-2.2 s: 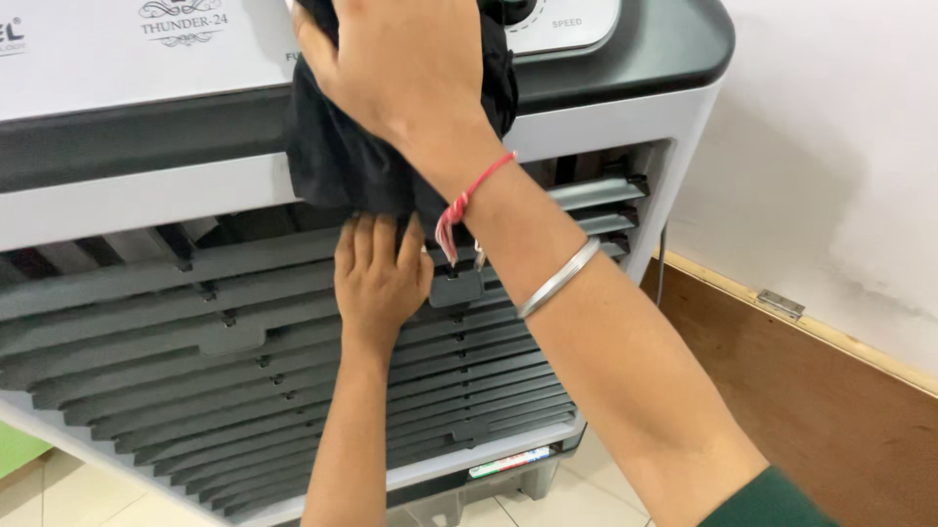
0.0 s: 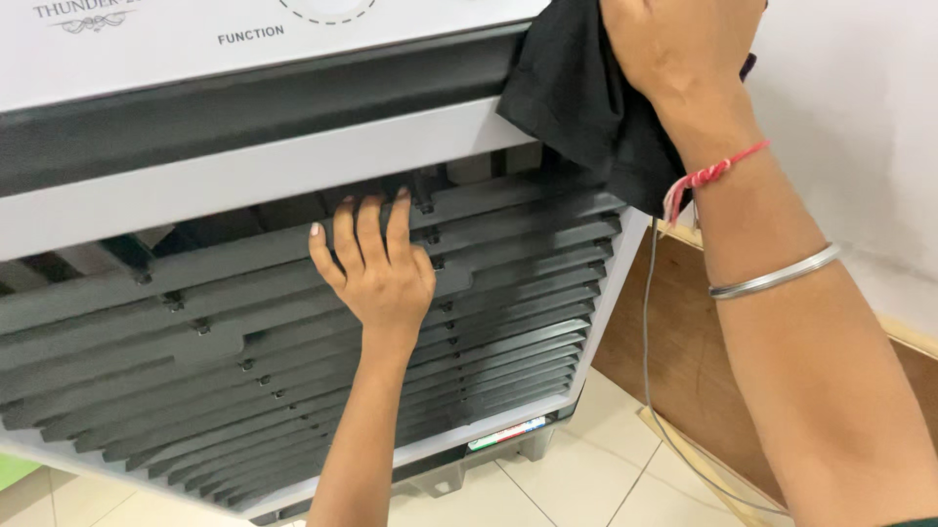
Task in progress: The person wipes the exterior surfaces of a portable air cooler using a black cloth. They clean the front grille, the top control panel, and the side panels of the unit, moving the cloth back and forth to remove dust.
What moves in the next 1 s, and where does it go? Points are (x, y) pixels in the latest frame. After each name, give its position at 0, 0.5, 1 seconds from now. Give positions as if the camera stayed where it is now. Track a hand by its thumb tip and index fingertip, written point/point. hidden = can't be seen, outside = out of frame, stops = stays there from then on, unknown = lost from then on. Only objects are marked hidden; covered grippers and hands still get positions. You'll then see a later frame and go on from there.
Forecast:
black cloth: hidden (594, 155) (651, 111)
left hand: (398, 239)/(397, 190) (402, 234)/(396, 188) (615, 162)/(606, 128)

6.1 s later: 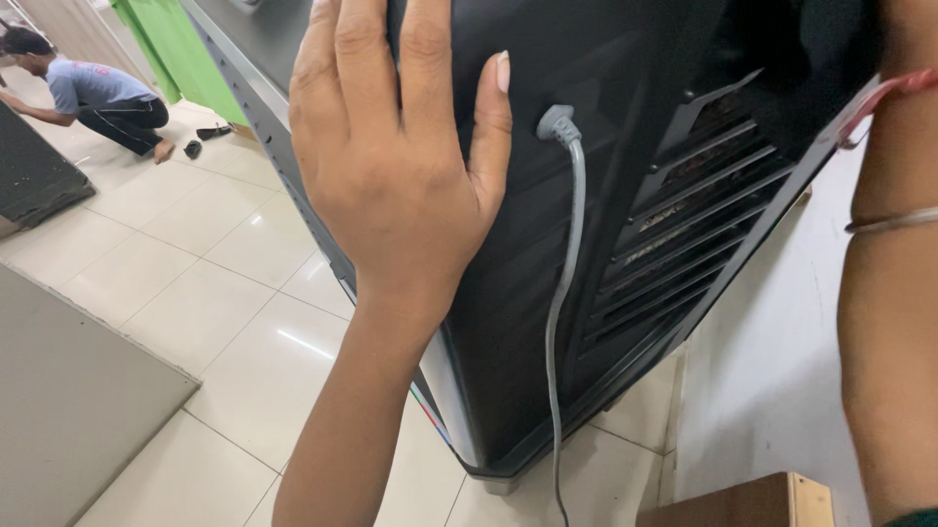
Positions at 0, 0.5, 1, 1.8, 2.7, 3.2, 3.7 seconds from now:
black cloth: hidden (686, 35) (776, 100) (527, 276) hidden hidden (341, 202)
left hand: (479, 72)/outside (453, 108)/(391, 18) (452, 246)/(329, 220) (454, 258)/(299, 230) (456, 282)/(319, 231) (451, 280)/(326, 232) (330, 271)/(323, 207)

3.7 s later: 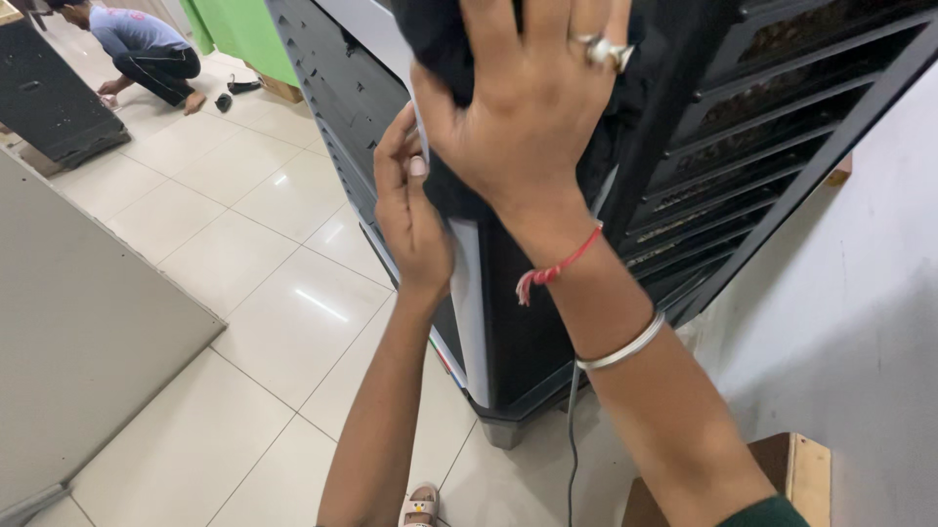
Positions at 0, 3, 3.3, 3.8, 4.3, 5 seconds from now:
black cloth: (447, 88) (484, 17) (454, 28) (373, 69) (300, 105) (399, 122)
left hand: (413, 162)/(410, 111) (403, 27)/outside (453, 7)/outside unknown
right hand: (418, 68)/outside (403, 76)/outside (386, 176)/(413, 77) (380, 321)/(377, 276) (385, 218)/(400, 193) (422, 169)/(434, 131)

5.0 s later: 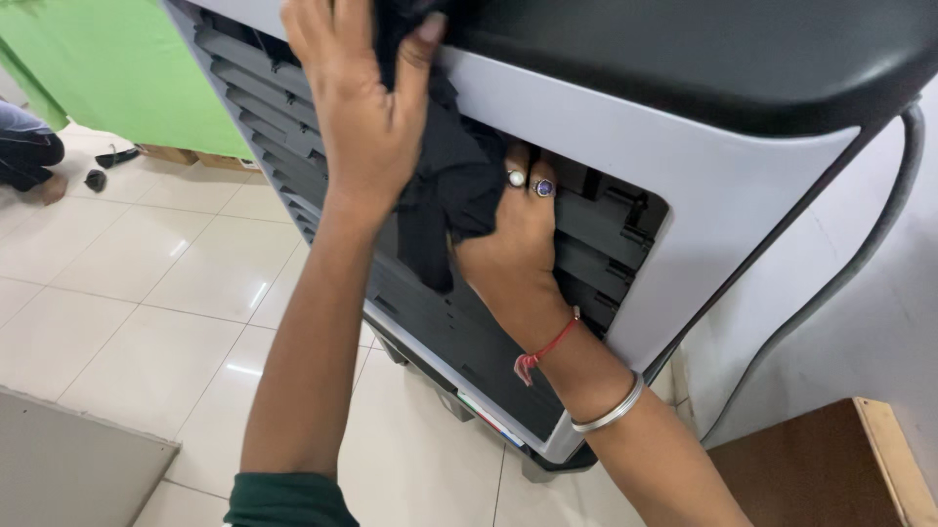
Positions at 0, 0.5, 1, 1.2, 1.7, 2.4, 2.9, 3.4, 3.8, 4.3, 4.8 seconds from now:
black cloth: (447, 168) (422, 149) (352, 138) (308, 100) (387, 186) (297, 131) (300, 121) (395, 191) (293, 150) (418, 227) (558, 252)
left hand: (432, 34)/outside (421, 22)/outside (343, 45)/outside (341, 87)/(288, 41) (393, 165)/(403, 123) (341, 135)/(356, 89) (331, 122)/(338, 80) (437, 201)/(434, 188) (343, 142)/(343, 108) (429, 223)/(426, 183) (398, 183)/(410, 146)
right hand: (458, 212)/(465, 167) (449, 182)/(461, 149) (442, 172)/(451, 131) (444, 163)/(447, 120) (449, 169)/(452, 119) (426, 144)/(431, 108) (447, 147)/(428, 108) (428, 136)/(426, 102) (429, 132)/(420, 102) (384, 266)/(424, 204) (513, 260)/(546, 233)

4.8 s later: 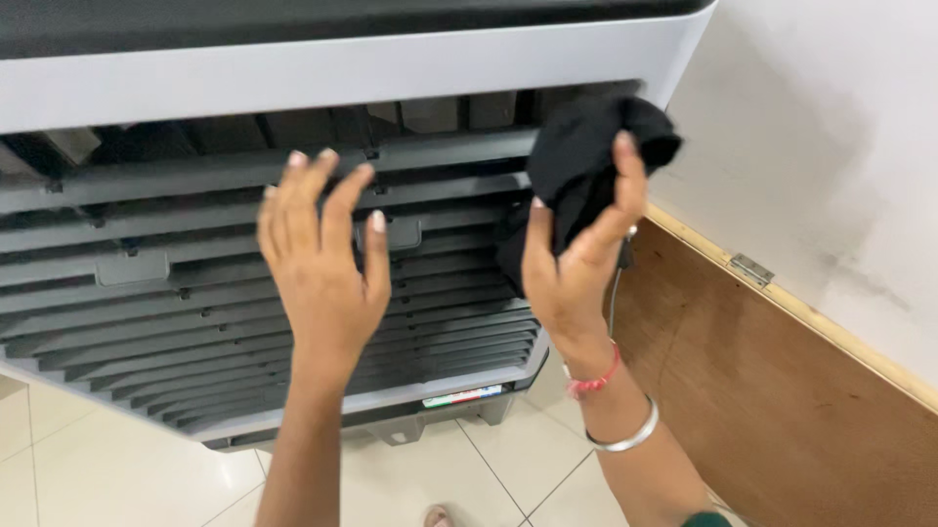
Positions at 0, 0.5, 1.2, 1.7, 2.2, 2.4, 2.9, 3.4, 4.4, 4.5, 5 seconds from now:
black cloth: (586, 168) (512, 204) (441, 304) (531, 279) (509, 313) (592, 295) (343, 358) (576, 344) (405, 360) (407, 358) (561, 338)
left hand: (374, 216)/(362, 178) (327, 187)/(292, 149) (341, 194)/(301, 207) (337, 201)/(294, 215) (338, 207)/(299, 208) (336, 208)/(302, 209) (328, 204)/(299, 205) (337, 208)/(300, 211) (329, 201)/(298, 202) (332, 201)/(301, 204) (336, 201)/(301, 191)
right hand: (528, 208)/(591, 154) (472, 222)/(485, 219) (395, 302)/(400, 283) (470, 285)/(496, 278) (463, 314)/(476, 295) (542, 294)/(565, 279) (330, 346)/(354, 327) (537, 322)/(559, 304) (397, 333)/(408, 315) (404, 331)/(416, 314) (533, 319)/(557, 310)

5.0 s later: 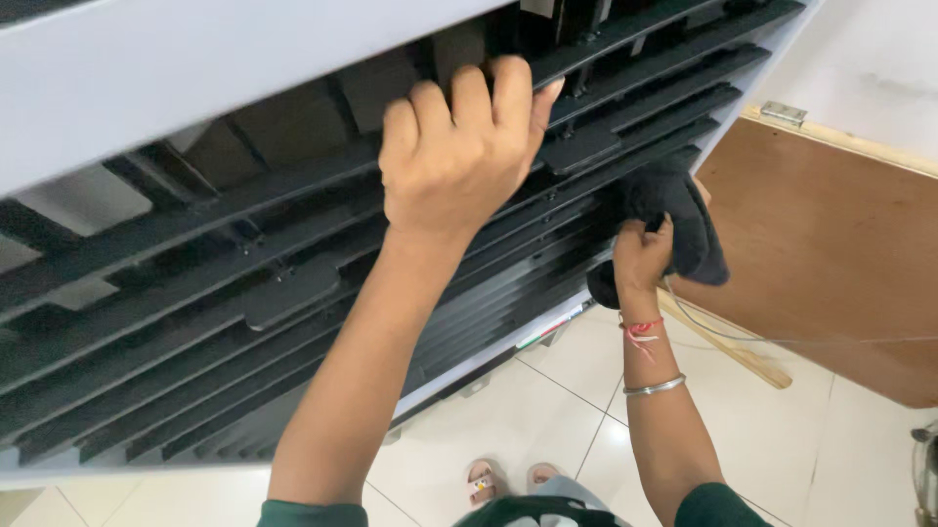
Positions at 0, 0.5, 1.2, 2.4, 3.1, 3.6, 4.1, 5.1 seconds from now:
black cloth: (671, 220) (546, 285) (551, 323) (586, 292) (442, 378) outside outside (173, 485)
left hand: (533, 76)/(479, 79) (535, 136)/(545, 94) (417, 319)/(414, 291) (405, 309)/(405, 294) (268, 443)/(267, 420) outside outside (207, 443)/(81, 451)
right hand: (636, 211)/(654, 196) (519, 293)/(525, 263) (505, 320)/(494, 285) (534, 294)/(550, 270) (411, 400)/(406, 385) outside unknown

